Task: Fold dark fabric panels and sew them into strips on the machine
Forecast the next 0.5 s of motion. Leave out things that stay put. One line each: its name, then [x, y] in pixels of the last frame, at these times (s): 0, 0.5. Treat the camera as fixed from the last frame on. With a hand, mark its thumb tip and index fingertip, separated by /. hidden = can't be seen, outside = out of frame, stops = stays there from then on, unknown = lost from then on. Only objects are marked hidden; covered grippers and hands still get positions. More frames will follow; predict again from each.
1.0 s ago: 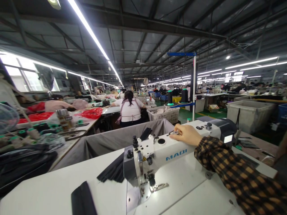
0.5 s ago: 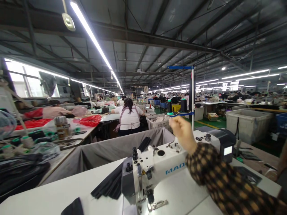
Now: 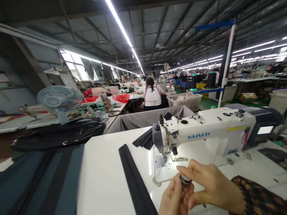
small metal bobbin with dark thread: [185, 179] [192, 184]
left hand: [182, 177]/[189, 173] [201, 185]/[192, 171]
right hand: [190, 204]/[177, 171] [197, 187]/[192, 183]

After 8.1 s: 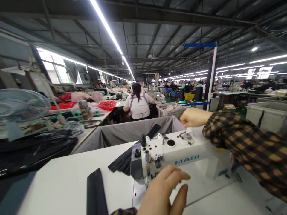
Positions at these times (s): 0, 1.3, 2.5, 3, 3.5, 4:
left hand: [185, 191]/[193, 186] [192, 156]/[195, 150] [187, 148]/[189, 149] stops
right hand: [188, 135]/[189, 135] [190, 132]/[191, 134] [188, 134]/[193, 135] [189, 136]/[194, 136] stops

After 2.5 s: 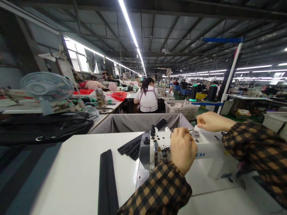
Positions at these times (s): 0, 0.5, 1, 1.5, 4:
long dark folded fabric strip: [108, 184] [108, 184] [108, 184] [108, 184] outside
left hand: [192, 142]/[194, 143] [192, 143]/[194, 143] [192, 143]/[195, 143] [192, 143]/[195, 144] outside
right hand: [195, 129]/[199, 131] [196, 131]/[200, 132] [196, 133]/[202, 134] [196, 133]/[200, 134] outside

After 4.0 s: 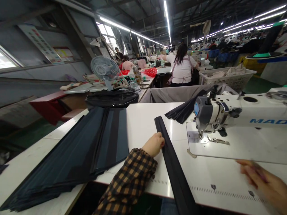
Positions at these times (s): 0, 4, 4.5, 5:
long dark folded fabric strip: [173, 164] [172, 135] stops
left hand: [164, 145]/[165, 148] [197, 140]/[197, 143] [206, 154]/[210, 157] [207, 158]/[211, 161]

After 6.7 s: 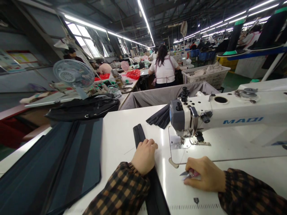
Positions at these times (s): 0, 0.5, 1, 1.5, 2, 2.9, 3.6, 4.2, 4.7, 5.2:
long dark folded fabric strip: [152, 178] [152, 178] [152, 178] [155, 188] [179, 173] [190, 168] [190, 164] [191, 159] [191, 156] [190, 156]
small metal thread snips: [189, 174] [199, 180] [199, 181] [242, 214] hidden hidden hidden hidden [202, 194] hidden
left hand: [157, 155]/[163, 153] [181, 148]/[181, 145] [170, 135]/[168, 130] [151, 164]/[151, 157] [179, 149]/[182, 144] [181, 150]/[182, 144] [181, 148]/[182, 144] [181, 142]/[183, 139] [182, 140]/[184, 138] [184, 142]/[186, 142]
right hand: [188, 182]/[190, 172] [194, 185]/[199, 180] [195, 183]/[202, 182] outside [199, 214]/[186, 200] [211, 207]/[196, 192] [210, 196]/[192, 184] [212, 186]/[194, 175] [207, 181]/[189, 171] [207, 183]/[190, 172]

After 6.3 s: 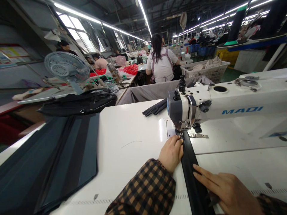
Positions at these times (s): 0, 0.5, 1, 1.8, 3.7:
small metal thread snips: [212, 199] [209, 195] [209, 194] [207, 188] hidden
right hand: [224, 194]/[195, 177] [208, 188]/[193, 174] [212, 188]/[193, 173] [216, 183]/[192, 168] [213, 212]/[197, 202]

